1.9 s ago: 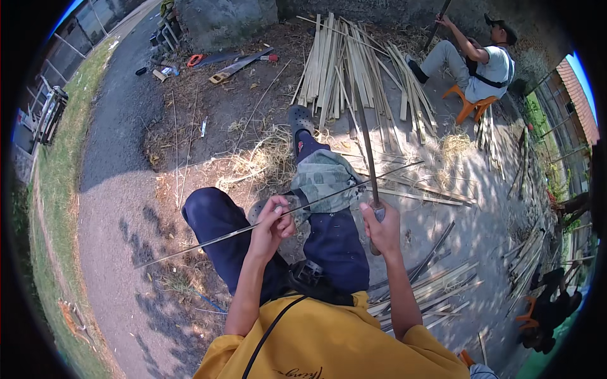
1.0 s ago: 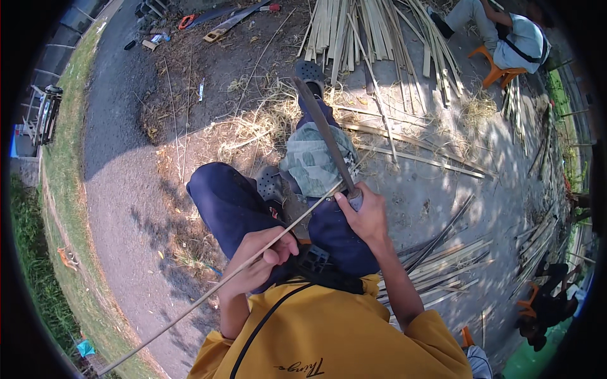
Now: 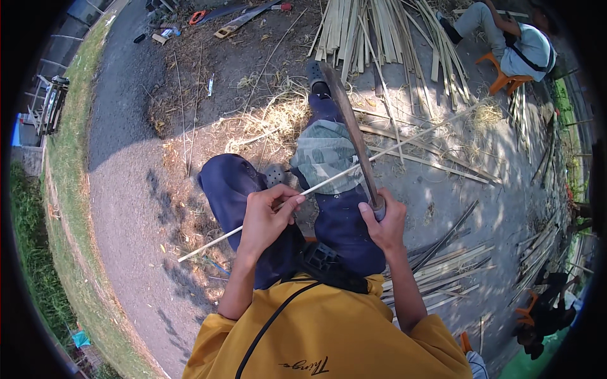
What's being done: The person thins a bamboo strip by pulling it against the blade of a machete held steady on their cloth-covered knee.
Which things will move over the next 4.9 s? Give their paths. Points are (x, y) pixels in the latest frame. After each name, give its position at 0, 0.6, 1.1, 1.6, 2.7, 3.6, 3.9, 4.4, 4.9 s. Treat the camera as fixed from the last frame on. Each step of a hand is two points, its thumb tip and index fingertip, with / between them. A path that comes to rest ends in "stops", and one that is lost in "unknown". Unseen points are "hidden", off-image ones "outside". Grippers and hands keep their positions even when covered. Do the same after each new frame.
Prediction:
machete: (356, 140) (296, 168) (294, 170) (286, 174) (300, 163) (296, 149) (296, 145) (302, 144) (302, 145)
thin bamboo strip: (327, 181) (333, 176) (335, 178) (331, 182) (343, 177) (336, 171) (328, 186) stops
left hand: (300, 196)/(299, 197) (317, 194)/(320, 196) (319, 193)/(324, 192) (311, 205)/(313, 204) (321, 194)/(324, 200) (329, 183)/(328, 183) (321, 201)/(321, 200) stops
right hand: (358, 202)/(372, 196) (330, 204)/(350, 193) (328, 202)/(350, 191) (321, 208)/(343, 195) (340, 207)/(361, 188) (330, 182)/(358, 140) (332, 180)/(368, 134) (335, 180)/(373, 131) (335, 177)/(377, 130)

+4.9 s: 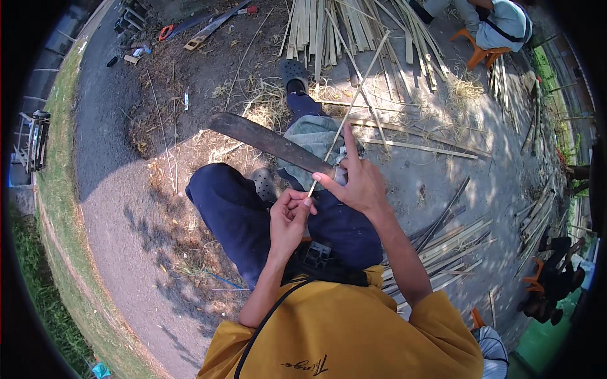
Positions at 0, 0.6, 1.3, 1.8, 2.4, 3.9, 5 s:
machete: (280, 147) (287, 135) (293, 146) (283, 150) (273, 157) (274, 149) (267, 159)
thin bamboo strip: (316, 182) (303, 211) (316, 183) (320, 176) (309, 183) (311, 172) (307, 180)
left hand: (308, 197)/(310, 196) (295, 229)/(296, 224) (312, 190)/(316, 190) (313, 184)/(320, 188) (303, 185)/(304, 192) (306, 178)/(311, 183) (305, 183)/(310, 186)
right hand: (317, 175)/(354, 121) (323, 168)/(361, 120) (333, 190)/(349, 157) (326, 194)/(341, 176) (315, 197)/(330, 181) (319, 187)/(337, 173) (318, 186)/(333, 167)

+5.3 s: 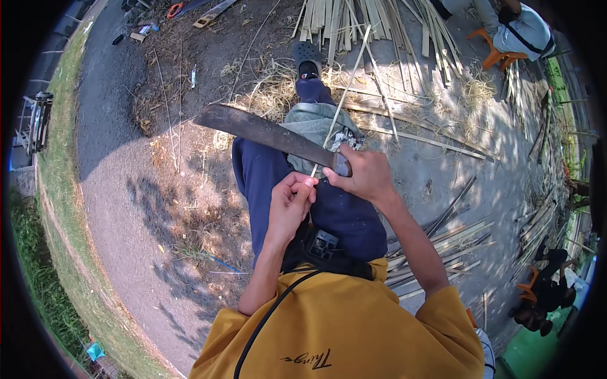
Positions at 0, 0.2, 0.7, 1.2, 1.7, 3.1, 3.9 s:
machete: (277, 137) (278, 139) (282, 132) (286, 126) (284, 129) (289, 122) (288, 121)
thin bamboo strip: (316, 168) (308, 188) (308, 188) (279, 222) (292, 196) (289, 213) (287, 217)
left hand: (311, 177)/(318, 179) (301, 198)/(306, 202) (300, 199)/(305, 201) (269, 237)/(271, 236) (291, 196)/(294, 196) (286, 216)/(287, 219) (283, 224)/(284, 227)

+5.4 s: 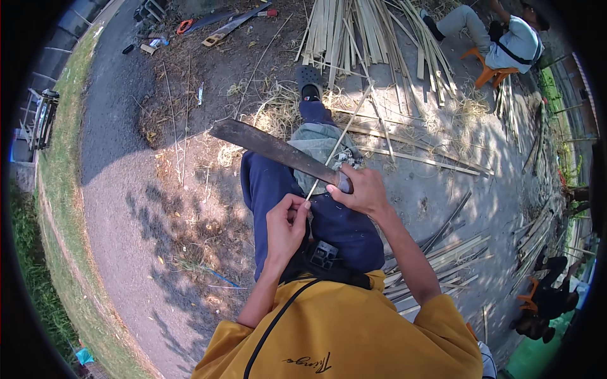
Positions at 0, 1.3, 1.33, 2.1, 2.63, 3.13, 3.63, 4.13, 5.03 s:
machete: (285, 153) (294, 136) (293, 136) (285, 150) (282, 160) (288, 144) (286, 148) (281, 158) (283, 153)
thin bamboo strip: (305, 202) (286, 234) (286, 232) (312, 191) (315, 182) (299, 216) (312, 194) (313, 193) (300, 216)
left hand: (306, 200)/(305, 204) (282, 239)/(280, 241) (284, 234)/(281, 234) (316, 182)/(315, 185) (316, 180)/(316, 182) (306, 205)/(307, 209) (314, 189)/(314, 193) (315, 189)/(314, 193) (303, 212)/(303, 215)

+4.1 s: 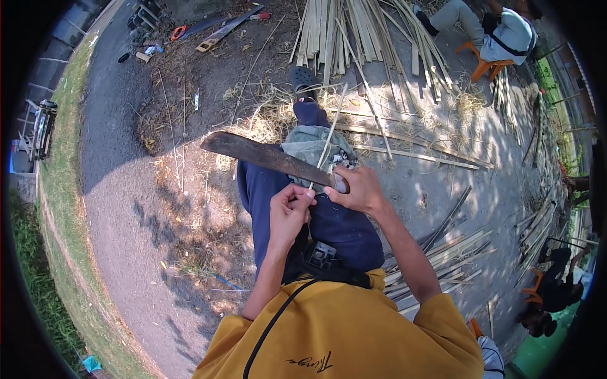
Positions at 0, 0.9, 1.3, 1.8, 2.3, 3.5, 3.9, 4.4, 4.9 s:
machete: (277, 160) (279, 155) (279, 149) (281, 147) (280, 152) (281, 152) (277, 156) (282, 149) (278, 157)
thin bamboo strip: (309, 194) (297, 218) (287, 246) (285, 235) (293, 223) (289, 231) (298, 214) (292, 227) (300, 209)
left hand: (311, 190)/(311, 194) (300, 214)/(301, 216) (292, 240)/(291, 242) (295, 217)/(291, 216) (304, 203)/(300, 202) (295, 218)/(295, 217) (303, 203)/(302, 202) (298, 205)/(305, 206) (306, 189)/(312, 192)

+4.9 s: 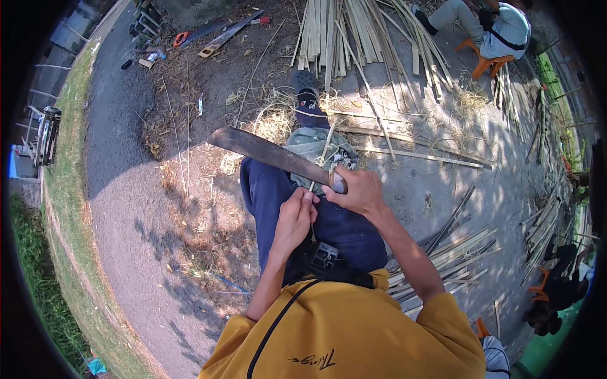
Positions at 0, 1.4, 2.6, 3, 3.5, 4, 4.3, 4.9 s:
machete: (282, 159) (279, 162) (277, 168) (283, 147) (289, 147) (286, 146) stops
thin bamboo strip: (303, 210) (310, 189) (302, 211) (286, 236) (281, 239) stops
left hand: (309, 191)/(315, 194) (313, 181)/(310, 180) (307, 201)/(306, 198) (290, 226)/(290, 226) (289, 222)/(288, 216) (227, 199)/(223, 190) (222, 199)/(202, 184) (303, 194)/(302, 195)

